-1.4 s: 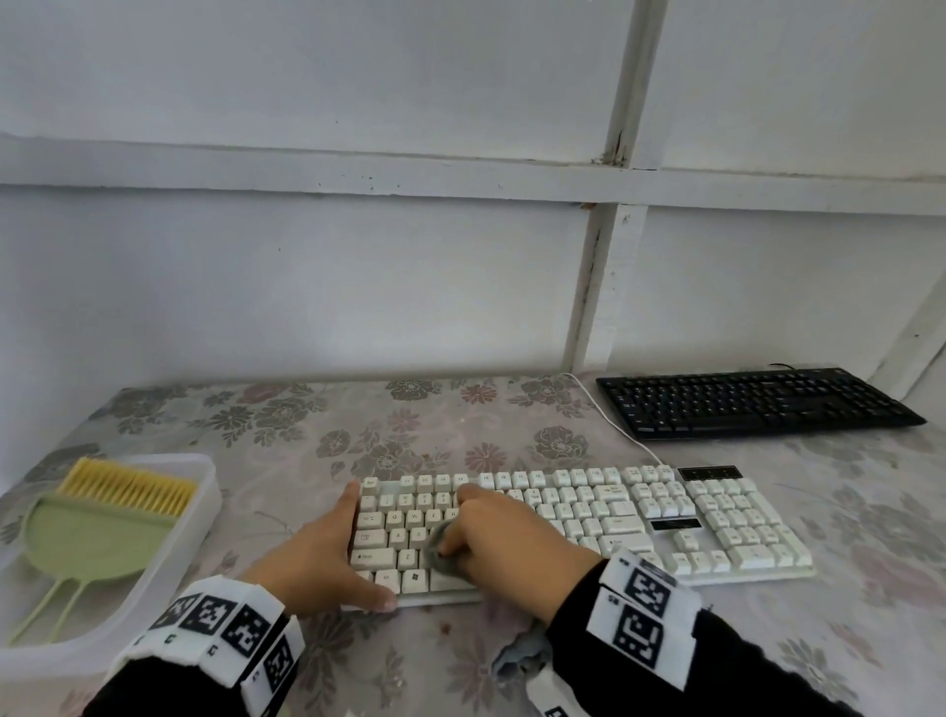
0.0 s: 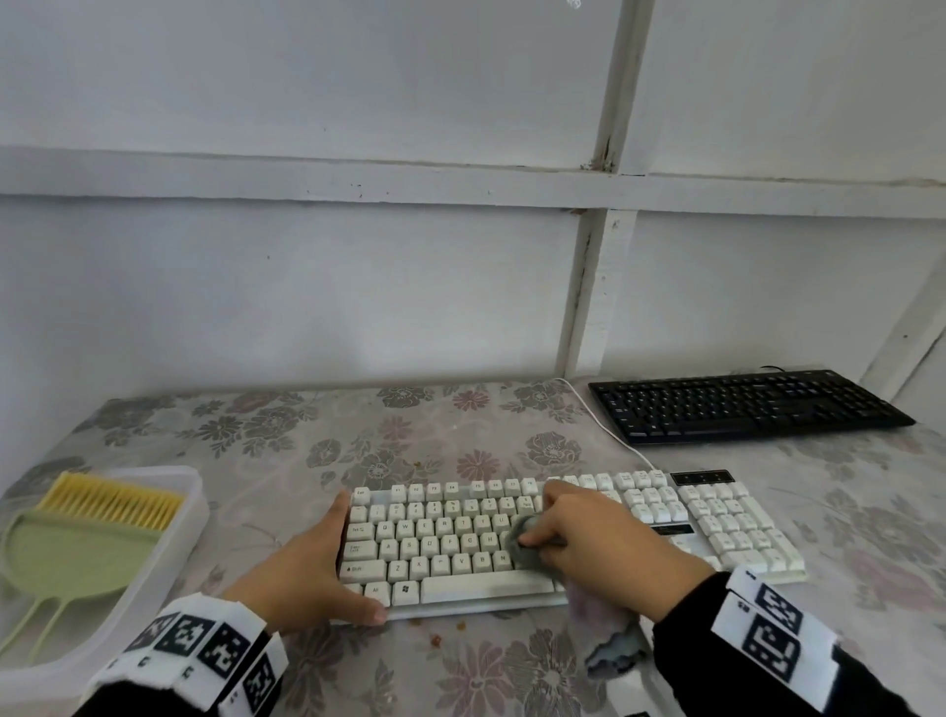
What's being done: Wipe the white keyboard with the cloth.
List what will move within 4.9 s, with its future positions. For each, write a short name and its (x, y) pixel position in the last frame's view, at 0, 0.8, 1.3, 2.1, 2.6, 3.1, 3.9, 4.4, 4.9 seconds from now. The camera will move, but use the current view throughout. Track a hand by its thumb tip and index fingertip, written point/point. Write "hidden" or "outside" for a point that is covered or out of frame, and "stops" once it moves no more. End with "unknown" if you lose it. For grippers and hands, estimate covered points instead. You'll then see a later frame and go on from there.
grey cloth: (579, 599) (707, 605) (724, 607) (740, 612) (797, 616) (803, 614) (827, 600) (458, 638) (393, 593)
left hand: (393, 611)/(352, 481) (394, 621)/(356, 484) (393, 620)/(361, 484) (396, 627)/(364, 488) (396, 624)/(367, 486) (394, 623)/(362, 484) (399, 632)/(363, 484) (398, 652)/(360, 486) (381, 624)/(354, 479)
right hand: (523, 538)/(516, 546) (629, 536)/(644, 557) (661, 543)/(660, 561) (672, 539)/(663, 552) (723, 543)/(713, 548) (724, 546)/(719, 553) (760, 526)/(746, 531) (412, 570)/(395, 572) (396, 573)/(401, 564)

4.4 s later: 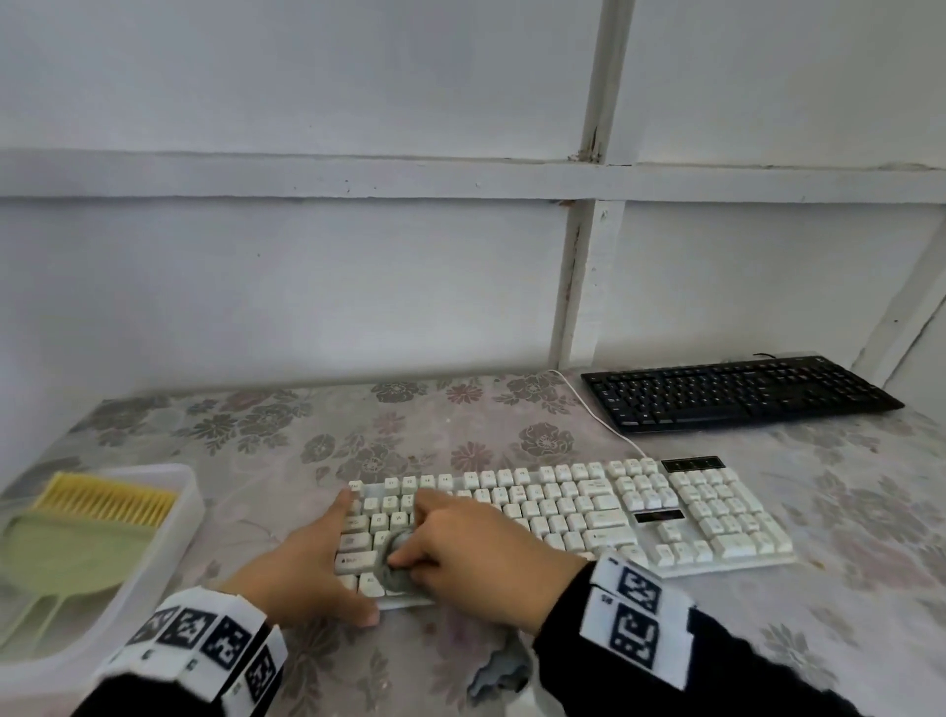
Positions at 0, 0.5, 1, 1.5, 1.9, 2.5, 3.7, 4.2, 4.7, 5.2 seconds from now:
grey cloth: (451, 624) (386, 583) (438, 616) (538, 621) (592, 627) (608, 622) (710, 622) (747, 619) (800, 614) (848, 605)
left hand: (392, 639)/(353, 479) (376, 613)/(347, 473) (387, 630)/(347, 473) (380, 614)/(346, 478) (381, 615)/(345, 477) (390, 623)/(347, 478) stops
right hand: (404, 559)/(387, 561) (389, 562)/(394, 554) (390, 569)/(387, 568) (478, 553)/(477, 563) (526, 564)/(501, 570) (546, 562)/(528, 556) (654, 564)/(628, 553) (688, 561)/(648, 546) (746, 557)/(702, 544) (798, 546)/(753, 524)

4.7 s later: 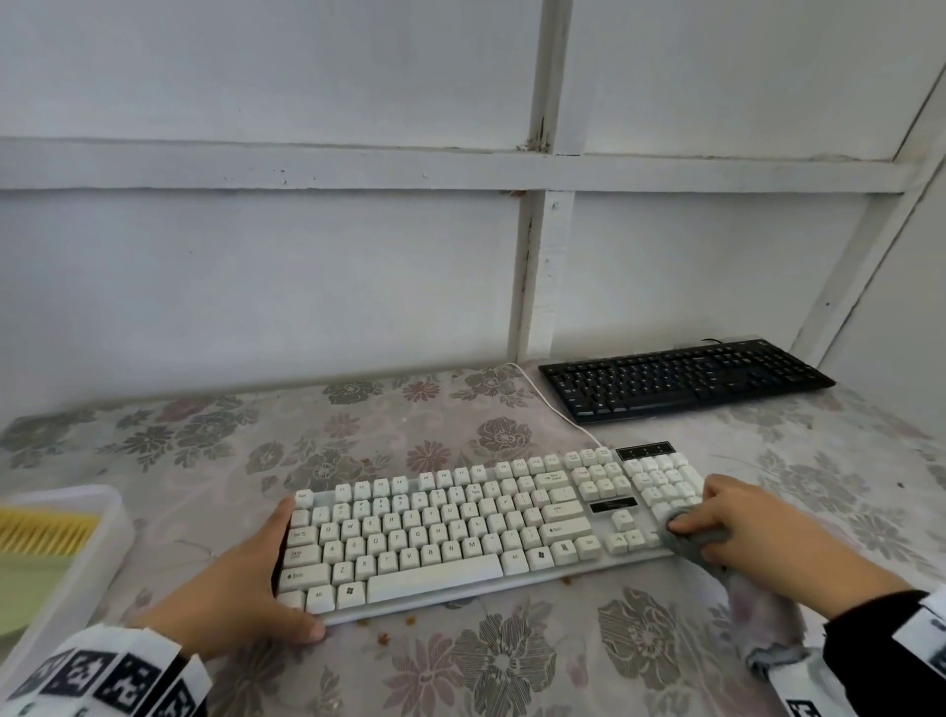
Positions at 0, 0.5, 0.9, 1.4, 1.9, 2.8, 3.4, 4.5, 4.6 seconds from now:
grey cloth: (745, 591) (788, 578) (801, 575) (687, 548) (517, 532) (736, 511) (788, 557) (484, 579) (510, 576)
left hand: (332, 640)/(300, 488) (333, 641)/(302, 487) (332, 640)/(300, 490) (332, 632)/(294, 490) (342, 616)/(293, 483) (342, 633)/(301, 488) (349, 629)/(298, 489) (323, 624)/(293, 485) (320, 633)/(296, 485)
right hand: (696, 540)/(655, 529) (743, 525)/(702, 507) (775, 534)/(734, 513) (628, 494)/(602, 465) (466, 479)/(440, 453) (703, 478)/(707, 498) (715, 509)/(715, 520) (496, 580)/(477, 588) (518, 579)/(504, 587)

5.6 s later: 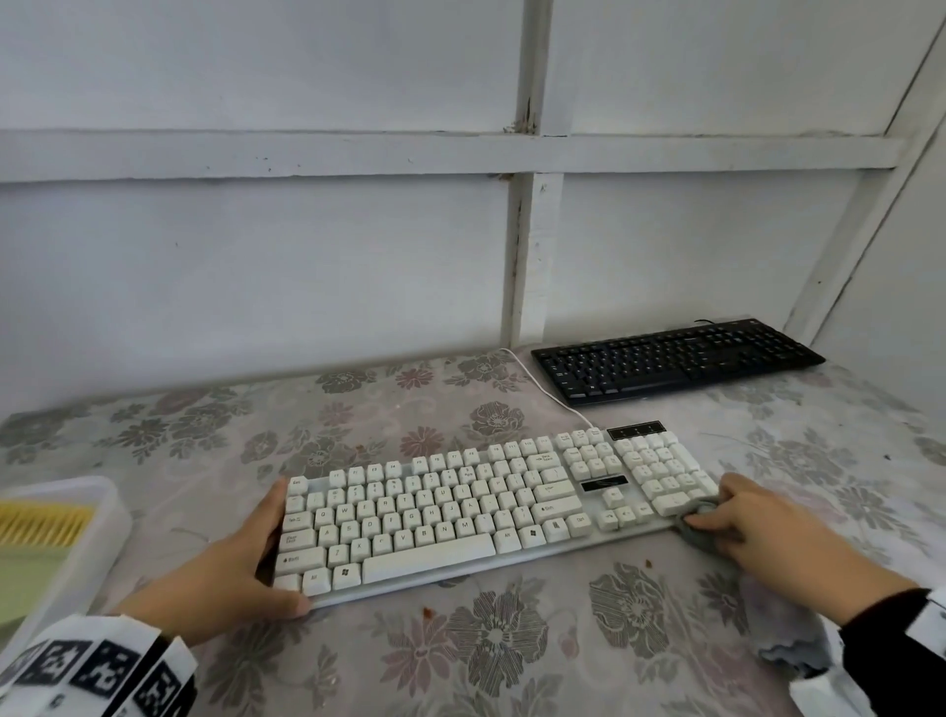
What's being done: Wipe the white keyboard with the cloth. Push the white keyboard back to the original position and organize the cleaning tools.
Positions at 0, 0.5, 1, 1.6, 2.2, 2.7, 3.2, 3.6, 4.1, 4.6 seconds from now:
grey cloth: (757, 591) (720, 592) (718, 608) (792, 570) (412, 552) (269, 597) (266, 656) (285, 597) (179, 568) (42, 556)
green dustpan with yellow-bristled brush: (24, 565) (24, 565) (24, 565) (24, 565) (24, 565) (24, 565) (24, 565) (24, 565) (24, 565) outside
left hand: (315, 616)/(297, 471) (319, 617)/(297, 475) (319, 618)/(298, 472) (322, 617)/(298, 473) (320, 610)/(266, 478) (255, 593)/(183, 491) (161, 587)/(200, 484) (197, 566)/(209, 547) outside outside
right hand: (692, 528)/(664, 527) (627, 541)/(620, 538) (638, 545)/(615, 537) (770, 520)/(750, 535) (363, 500)/(323, 471) (230, 555)/(249, 536) (226, 631)/(206, 604) (250, 572)/(226, 535) (162, 537)/(100, 526) (64, 511)/(54, 469)

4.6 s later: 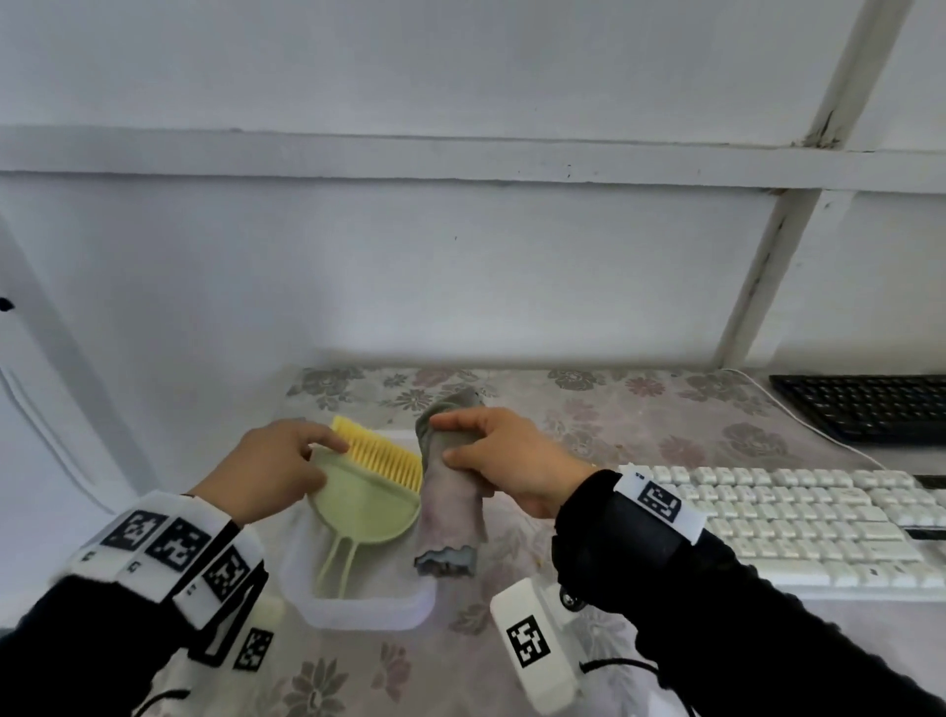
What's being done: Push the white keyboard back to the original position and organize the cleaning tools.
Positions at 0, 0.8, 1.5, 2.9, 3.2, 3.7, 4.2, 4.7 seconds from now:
white keyboard: (828, 528) (828, 528) (828, 528) (818, 532) (801, 528) (799, 528) (719, 516) (657, 464)
grey cloth: (449, 492) (373, 545) (394, 555) stops
green dustpan with yellow-bristled brush: (365, 494) (337, 452) (370, 485) stops
left hand: (309, 481)/(348, 452) (305, 419)/(334, 388) (341, 475)/(349, 432) (683, 570)/(672, 491) (700, 586)/(606, 470) (655, 585)/(608, 472) (609, 553)/(558, 468) (556, 509)/(507, 449)
right hand: (450, 457)/(429, 421) (378, 515)/(395, 456) (403, 519)/(427, 458) outside outside outside (920, 564)/(913, 525) (827, 499)/(823, 466)

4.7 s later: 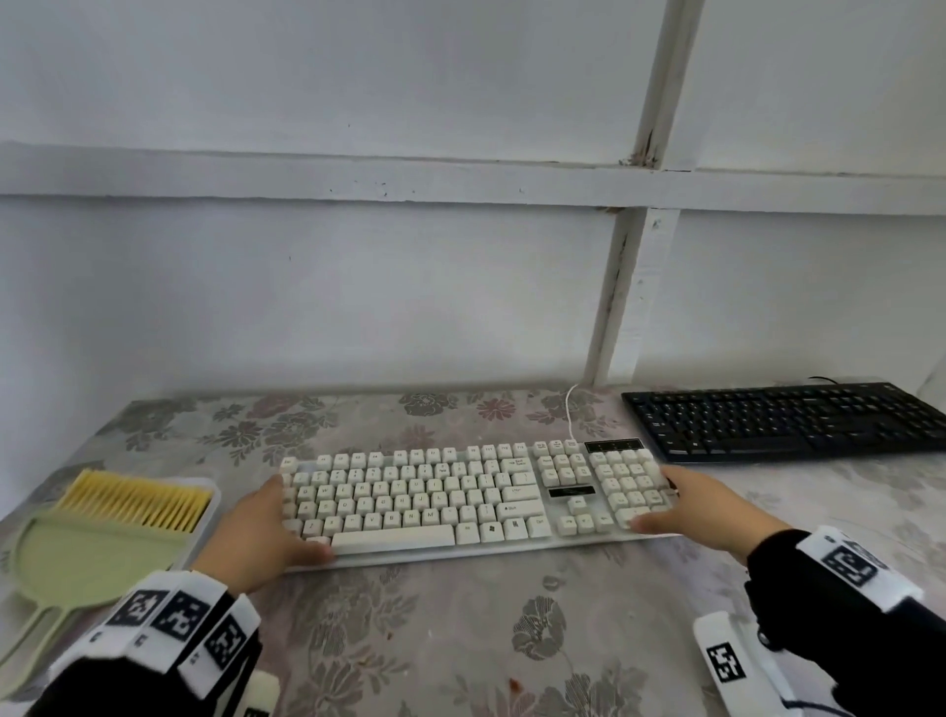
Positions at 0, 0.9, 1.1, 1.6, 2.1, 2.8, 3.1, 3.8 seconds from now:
white keyboard: (479, 497) (474, 431) (475, 428) (469, 427) (477, 428) stops
grey cloth: (96, 636) (96, 636) (96, 636) (96, 636) (96, 636) (96, 636) (132, 588) (233, 454)
green dustpan with yellow-bristled brush: (98, 554) (98, 554) (98, 554) (98, 554) (98, 554) (98, 554) (129, 520) (224, 414)
clear plastic container: (96, 594) (96, 594) (96, 594) (96, 594) (96, 594) (96, 594) (139, 565) (233, 447)
left hand: (338, 559)/(304, 490) (360, 462)/(323, 436) (359, 458)/(323, 432) (364, 479)/(329, 447) (311, 574)/(276, 493) outside/(35, 530) outside/(61, 494) (200, 473)/(200, 411)
right hand: (630, 530)/(631, 493) (599, 446)/(623, 427) (596, 443)/(625, 422) (595, 461)/(618, 423) (415, 563)/(443, 477) outside/(163, 536) (69, 633)/(183, 496) (217, 465)/(249, 426)

